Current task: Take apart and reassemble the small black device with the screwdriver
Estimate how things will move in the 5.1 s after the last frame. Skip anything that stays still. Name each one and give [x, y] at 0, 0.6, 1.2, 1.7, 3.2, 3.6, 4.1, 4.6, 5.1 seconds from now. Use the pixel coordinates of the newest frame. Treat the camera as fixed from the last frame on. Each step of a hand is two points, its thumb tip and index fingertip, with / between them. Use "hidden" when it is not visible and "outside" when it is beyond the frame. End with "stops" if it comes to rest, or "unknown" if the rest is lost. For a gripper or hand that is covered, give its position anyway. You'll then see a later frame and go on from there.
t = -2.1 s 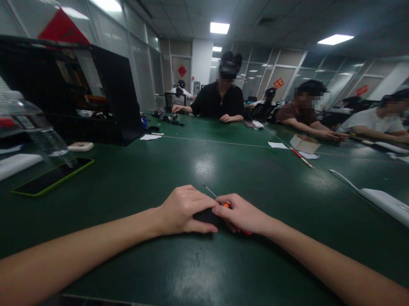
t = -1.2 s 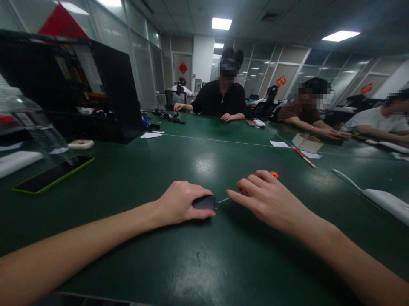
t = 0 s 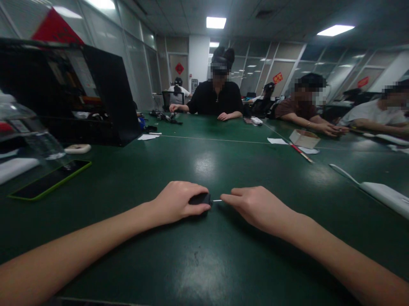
small black device body with circuit board: [199, 204] [198, 204] [197, 209] [202, 216] [206, 217] [200, 212] [204, 212] [200, 204] [201, 209]
flat black device cover: [199, 200] [197, 198] [195, 201] [201, 207] [201, 198] [188, 169] [190, 186] [184, 176] [179, 180]
orange and black screwdriver: [233, 199] [224, 203] [226, 199] [225, 200] [232, 196] [224, 195] stops
left hand: [208, 207]/[208, 195] [207, 206]/[208, 194] [201, 212]/[204, 197] [206, 223]/[211, 200] [202, 207]/[207, 193] [184, 166]/[192, 178] [203, 203]/[192, 193] [200, 192]/[191, 184] [203, 195]/[192, 186]
right hand: [233, 203]/[226, 202] [221, 207]/[212, 199] [225, 202]/[211, 191] [223, 202]/[213, 194] [226, 196]/[227, 197] [215, 206]/[213, 204] [210, 208]/[213, 213] [211, 204]/[217, 203] [207, 221]/[199, 206]

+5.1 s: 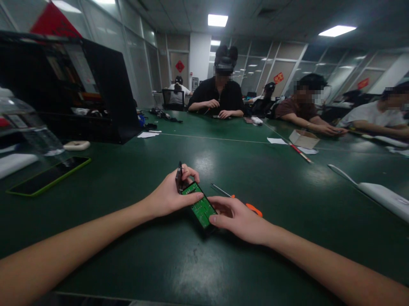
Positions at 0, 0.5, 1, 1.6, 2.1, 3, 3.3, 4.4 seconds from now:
small black device body with circuit board: [201, 207] [205, 200] [206, 193] [207, 190] [207, 190] [210, 201] [210, 202] [208, 210]
flat black device cover: [180, 178] [165, 157] [185, 172] [186, 173] [187, 175] [187, 218] [186, 218] [191, 226]
left hand: [203, 193]/[192, 183] [175, 154]/[180, 167] [198, 179]/[201, 176] [195, 183]/[200, 174] [193, 185]/[199, 175] [184, 204]/[197, 195] [184, 204]/[197, 194] [187, 205]/[191, 205]
right hand: [207, 219]/[199, 204] [214, 210]/[203, 199] [214, 204]/[209, 187] [215, 198]/[212, 183] [215, 201]/[212, 182] [236, 213]/[221, 204] [238, 215]/[221, 206] [226, 226]/[207, 216]

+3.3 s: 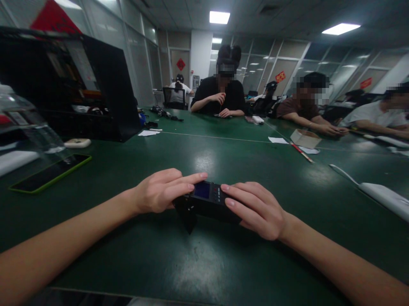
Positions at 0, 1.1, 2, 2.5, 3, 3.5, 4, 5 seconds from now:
small black device body with circuit board: [211, 201] [209, 208] [207, 211] [209, 211] [219, 195] [221, 202] [209, 205] [210, 208]
flat black device cover: [187, 217] [192, 224] [191, 228] [191, 228] [183, 185] [216, 214] [213, 206] [214, 202]
left hand: [185, 202]/[198, 192] [188, 203]/[192, 204] [190, 204]/[192, 204] [189, 204]/[193, 205] [191, 196]/[197, 173] [218, 236]/[229, 193] [207, 218]/[216, 190] [211, 215]/[216, 188]
right hand: [239, 214]/[222, 205] [226, 225]/[208, 215] [226, 228]/[202, 212] [228, 228]/[204, 216] [223, 207]/[214, 183] [218, 209]/[207, 189] [217, 203]/[207, 190] [221, 192]/[206, 193]

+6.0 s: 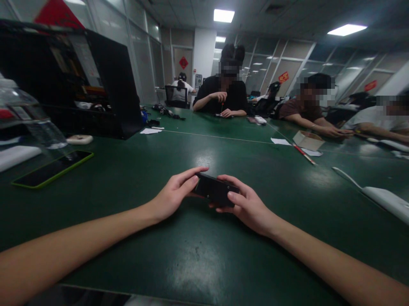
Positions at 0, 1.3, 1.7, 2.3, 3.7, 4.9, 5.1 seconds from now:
small black device body with circuit board: [213, 190] [208, 190] [211, 194] [214, 189] [220, 182] [205, 214] [206, 215]
flat black device cover: [213, 191] [207, 191] [214, 194] [218, 189] [221, 182] [201, 235] [201, 235]
left hand: [198, 178]/[208, 170] [211, 186]/[207, 165] [217, 202]/[223, 189] [226, 218]/[228, 206] [207, 182]/[221, 186] [215, 238]/[223, 199] [212, 238]/[219, 199]
right hand: [226, 194]/[218, 178] [214, 197]/[208, 191] [209, 210]/[208, 211] [213, 203]/[210, 210] [215, 200]/[214, 200] [224, 211]/[224, 193] [223, 211]/[223, 193]

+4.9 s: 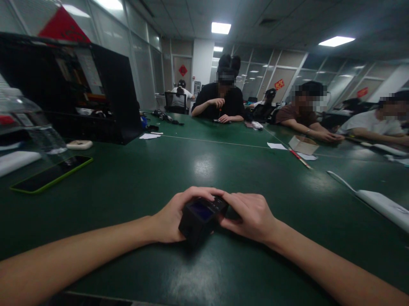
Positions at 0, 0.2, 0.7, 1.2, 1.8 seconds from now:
small black device body with circuit board: [201, 218] [201, 218] [205, 206] [203, 201] [204, 197]
flat black device cover: [197, 238] [197, 239] [202, 221] [200, 212] [198, 204]
left hand: [210, 241]/[217, 202] [207, 241]/[214, 202] [214, 231]/[215, 199] [215, 223]/[217, 197] [214, 213]/[214, 189]
right hand: [219, 215]/[220, 197] [219, 215]/[219, 197] [212, 232]/[215, 219] [207, 233]/[211, 219] [208, 224]/[211, 212]

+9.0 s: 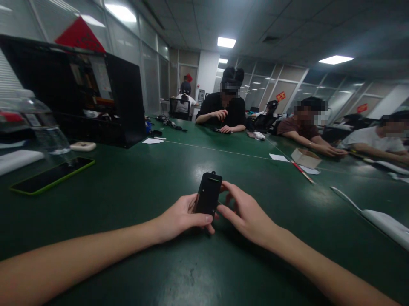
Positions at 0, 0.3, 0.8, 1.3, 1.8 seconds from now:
small black device body with circuit board: [207, 196] [202, 190] [195, 181] [197, 184] [200, 187]
flat black device cover: [209, 196] [205, 190] [197, 182] [199, 185] [203, 188]
orange and black screwdriver: [241, 214] [240, 213] [253, 211] [248, 212] [248, 213]
left hand: [215, 219]/[217, 206] [210, 207]/[204, 205] [201, 192]/[199, 194] [204, 196]/[199, 200] [205, 196]/[201, 202]
right hand: [218, 207]/[215, 185] [238, 216]/[232, 208] [252, 216]/[256, 209] [248, 219]/[248, 211] [253, 221]/[250, 212]

